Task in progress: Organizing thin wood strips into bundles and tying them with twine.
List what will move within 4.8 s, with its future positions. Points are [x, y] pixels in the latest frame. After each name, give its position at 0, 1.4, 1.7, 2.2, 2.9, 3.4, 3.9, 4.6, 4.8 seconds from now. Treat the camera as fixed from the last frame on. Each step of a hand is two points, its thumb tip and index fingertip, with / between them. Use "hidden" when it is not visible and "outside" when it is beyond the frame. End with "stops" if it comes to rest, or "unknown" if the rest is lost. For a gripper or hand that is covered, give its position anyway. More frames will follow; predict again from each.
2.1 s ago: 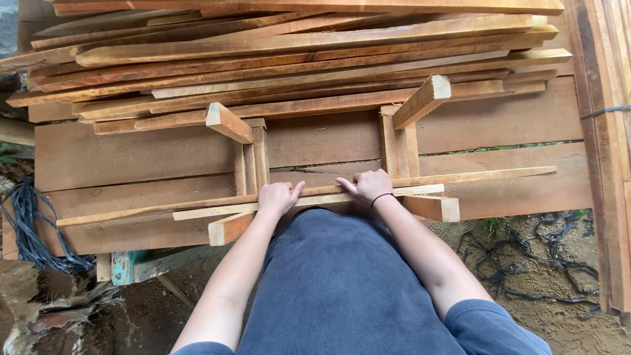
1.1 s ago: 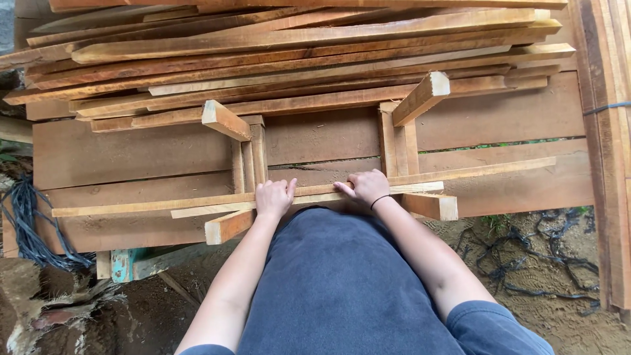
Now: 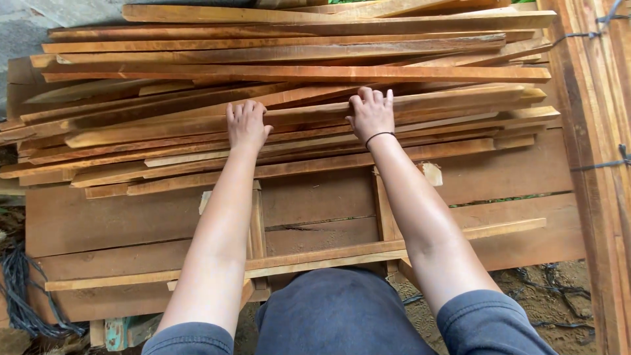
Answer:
tan wood strip with tapered end: [308, 115] [302, 190] [305, 198] [304, 202] [300, 215] [300, 226] [299, 235] stops
left hand: [269, 128]/[262, 112] [289, 203]/[291, 192] [288, 209]/[288, 203] [301, 212]/[290, 196] [289, 222]/[282, 213] [298, 230]/[283, 215] [293, 229]/[281, 232] [289, 233]/[281, 235] [287, 230]/[279, 237]
right hand: [351, 120]/[354, 100] [341, 195]/[342, 181] [335, 202]/[349, 191] [330, 208]/[347, 196] [335, 218]/[343, 205] [332, 222]/[344, 212] [334, 225]/[349, 222] [335, 229]/[344, 229] [335, 229]/[343, 227]

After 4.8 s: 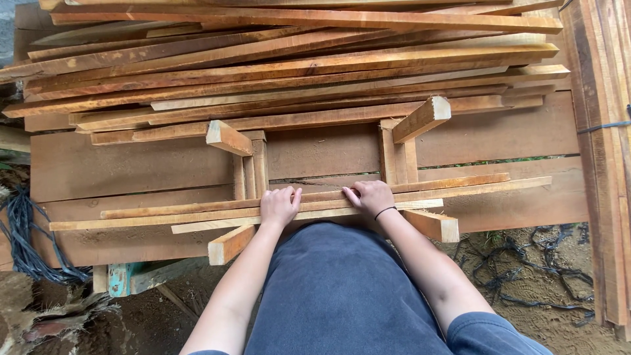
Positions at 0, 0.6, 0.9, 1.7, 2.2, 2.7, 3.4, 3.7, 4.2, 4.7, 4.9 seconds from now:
reddish-brown wood strip with pointed tip: [320, 117] [320, 117] [324, 123] [322, 130] [323, 149] [327, 164] [324, 169] [322, 174] [320, 179] [318, 188] [320, 192]
left hand: [299, 192]/[290, 199] [302, 137]/[298, 120] [291, 140]/[289, 125] [271, 151]/[257, 123] [291, 161]/[299, 151] [298, 175]/[303, 160] [309, 176]/[301, 164] [307, 184]/[294, 175] [305, 183]/[289, 174] [297, 186]/[291, 186] [298, 186]/[288, 188]
right hand: [347, 190]/[355, 190] [355, 134]/[360, 112] [360, 127]/[359, 114] [376, 137]/[376, 109] [357, 156]/[360, 142] [353, 171]/[356, 165] [341, 172]/[351, 160] [340, 180]/[353, 168] [340, 180]/[351, 167] [344, 184]/[354, 181] [344, 183]/[356, 176]

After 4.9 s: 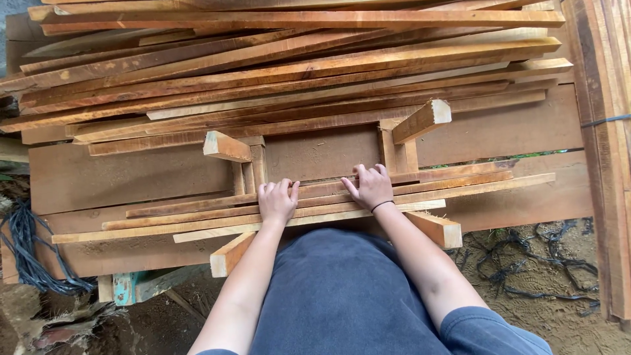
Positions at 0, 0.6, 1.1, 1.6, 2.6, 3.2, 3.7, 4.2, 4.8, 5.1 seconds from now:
long orange wood strip with dark knot: [296, 71] [296, 71] [296, 71] [296, 71] [329, 109] [332, 144] [316, 158] [316, 165] [310, 178] [309, 179]
left hand: [298, 184]/[288, 187] [299, 187]/[294, 187] [294, 184]/[289, 191] [302, 133]/[297, 129] [287, 135]/[283, 112] [295, 163]/[296, 153] [296, 170]/[293, 159] [311, 172]/[293, 163] [300, 171]/[292, 178] [301, 175]/[293, 180]
right hand: [344, 180]/[356, 173] [347, 183]/[353, 180] [344, 186]/[349, 180] [335, 127]/[346, 117] [375, 111]/[387, 94] [367, 152]/[368, 138] [351, 161]/[361, 149] [346, 163]/[360, 156] [344, 169]/[361, 170] [343, 172]/[354, 168]

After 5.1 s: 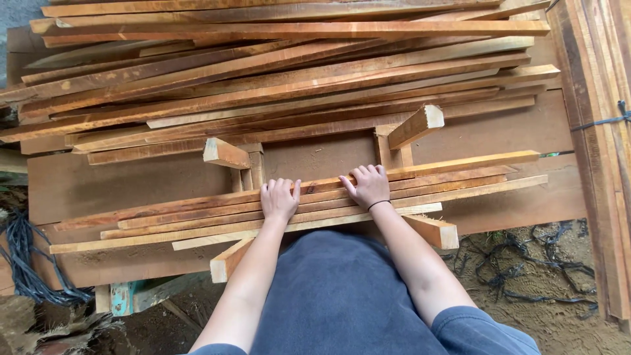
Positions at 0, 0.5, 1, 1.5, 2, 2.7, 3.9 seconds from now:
long orange wood strip with dark knot: [307, 186] [309, 188] [313, 197] [310, 204] [316, 208] [314, 208] [312, 212]
left hand: [298, 183]/[291, 187] [294, 185]/[294, 183] [300, 196]/[297, 189] [305, 215]/[296, 202] [302, 222]/[299, 202] [301, 223]/[300, 209] [297, 224]/[293, 212]
right hand: [340, 179]/[351, 175] [344, 189]/[353, 174] [345, 199]/[354, 180] [353, 208]/[359, 195] [355, 214]/[358, 196] [358, 215]/[358, 203] [355, 216]/[349, 207]

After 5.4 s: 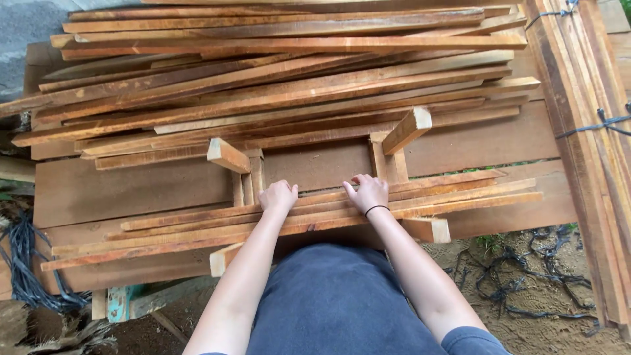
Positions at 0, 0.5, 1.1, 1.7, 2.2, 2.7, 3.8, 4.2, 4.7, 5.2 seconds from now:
long orange-brown wood strip: [268, 102] [268, 102] [309, 92] [305, 169] [310, 173] [301, 181] [298, 196] stops
left hand: [295, 188]/[290, 195] [295, 114]/[285, 96] [285, 112]/[283, 95] [293, 183]/[283, 174] [292, 184]/[293, 176] [295, 187]/[293, 179] [295, 196]/[284, 196] [295, 203]/[284, 197] [291, 198]/[282, 199] [286, 198]/[281, 196]
right hand: [345, 184]/[353, 181] [340, 108]/[349, 84] [336, 98]/[348, 82] [346, 174]/[354, 154] [340, 179]/[343, 167] [343, 185]/[344, 174] [331, 190]/[341, 188] [333, 196]/[342, 186] stops

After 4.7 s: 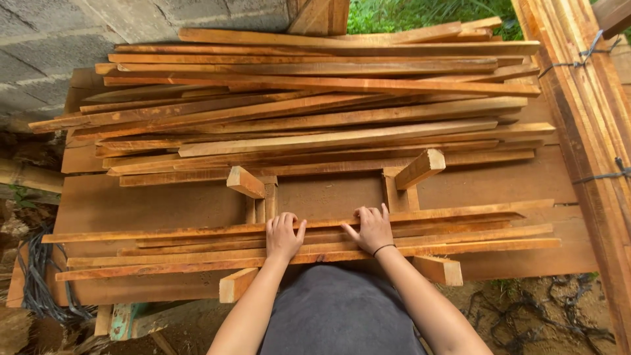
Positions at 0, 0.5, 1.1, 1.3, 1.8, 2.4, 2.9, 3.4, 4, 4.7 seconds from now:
long orange-brown wood strip: [312, 224] [313, 225] [311, 237] stops
whitish wood strip: [338, 139] [338, 139] [338, 139] [338, 139] [338, 139] [338, 139] [338, 139] [338, 139] [338, 139] [339, 123]
left hand: [305, 222]/[295, 222] [300, 222]/[294, 219] [303, 225]/[296, 232] [306, 227]/[299, 232] [308, 230]/[301, 236] [306, 228]/[299, 236] [309, 226]/[299, 216] [303, 214]/[297, 220] [316, 152]/[303, 129] [301, 133]/[293, 115]
right hand: [345, 225]/[357, 216] [345, 225]/[354, 214] [345, 229]/[357, 229] [344, 232]/[353, 224] [343, 232]/[356, 232] [343, 237]/[354, 233] [342, 232]/[347, 213] [338, 221]/[350, 216] [359, 143]/[371, 122] [372, 136]/[376, 118]

